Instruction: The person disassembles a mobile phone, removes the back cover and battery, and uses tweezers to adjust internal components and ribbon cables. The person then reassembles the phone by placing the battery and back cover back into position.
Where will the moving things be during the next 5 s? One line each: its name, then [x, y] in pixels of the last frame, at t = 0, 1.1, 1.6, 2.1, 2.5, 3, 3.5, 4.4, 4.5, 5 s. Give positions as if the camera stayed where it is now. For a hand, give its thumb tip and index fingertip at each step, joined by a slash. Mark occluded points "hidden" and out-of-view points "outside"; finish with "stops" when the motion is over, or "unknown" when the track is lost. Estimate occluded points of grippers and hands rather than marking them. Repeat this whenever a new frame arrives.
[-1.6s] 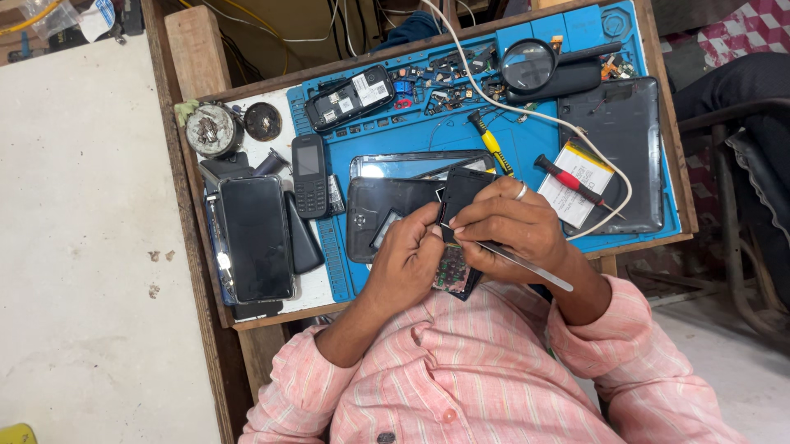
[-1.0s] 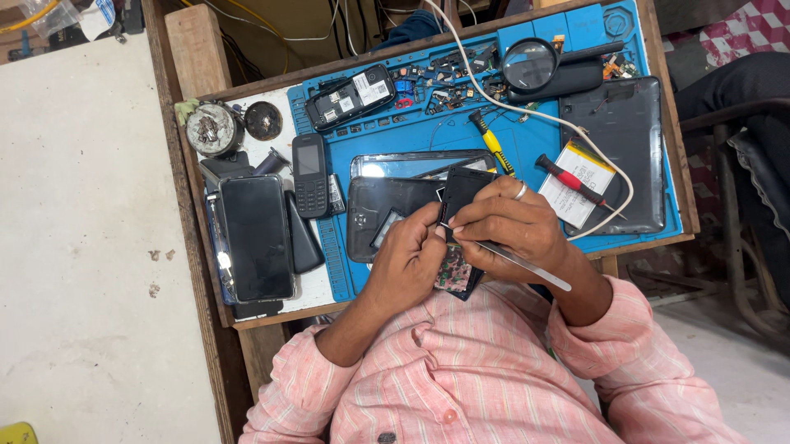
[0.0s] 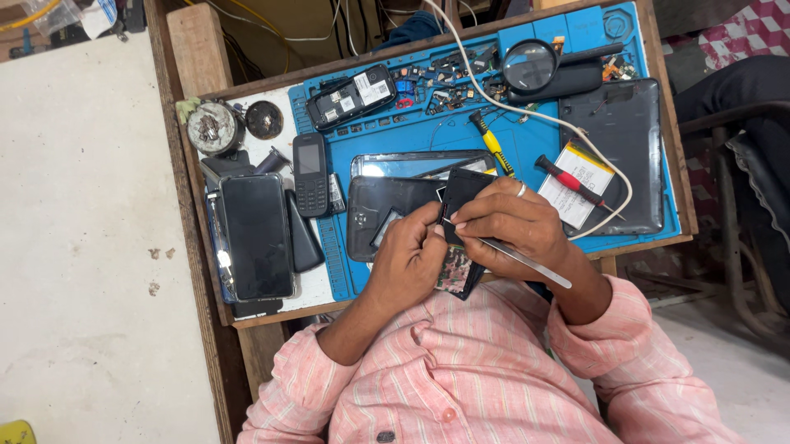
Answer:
metal tweezers: [509, 254] [510, 249] [512, 242] [537, 223] [531, 216] [526, 234] [514, 239] [509, 245] stops
left hand: [439, 227]/[446, 233] [438, 218]/[441, 233] [441, 214]/[448, 234] [438, 213]/[454, 218] [436, 212]/[454, 219] [445, 227]/[450, 230] [450, 233]/[446, 237] stops
right hand: [458, 234]/[466, 229] [465, 238]/[470, 228] [463, 231]/[472, 221] [490, 205]/[489, 192] [486, 204]/[481, 191] [475, 222]/[483, 218] [464, 229]/[469, 226] [458, 229]/[466, 230] [458, 228]/[465, 231] [459, 228]/[465, 225]

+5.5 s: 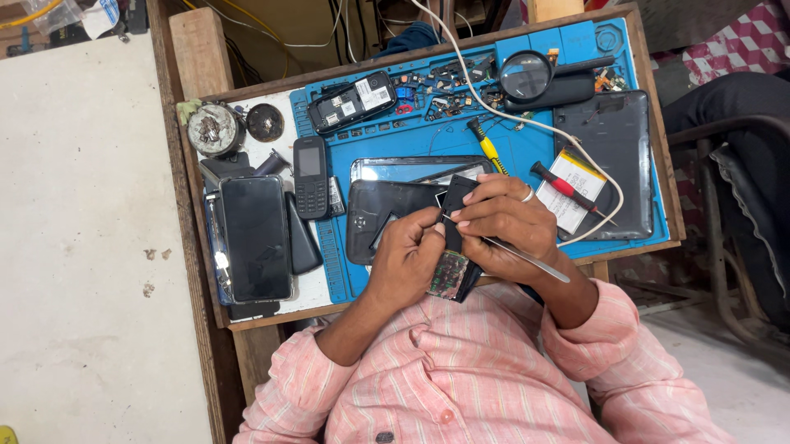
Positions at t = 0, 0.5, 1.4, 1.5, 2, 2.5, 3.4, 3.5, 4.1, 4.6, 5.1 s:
left hand: [441, 227]/[448, 239] [442, 230]/[450, 236] [440, 237]/[454, 232] [439, 235]/[455, 233] [439, 234]/[450, 239] [439, 235]/[452, 239] [440, 236]/[460, 232] [441, 236]/[459, 233] [442, 236]/[461, 234] [440, 235]/[461, 232] [440, 236]/[461, 227]

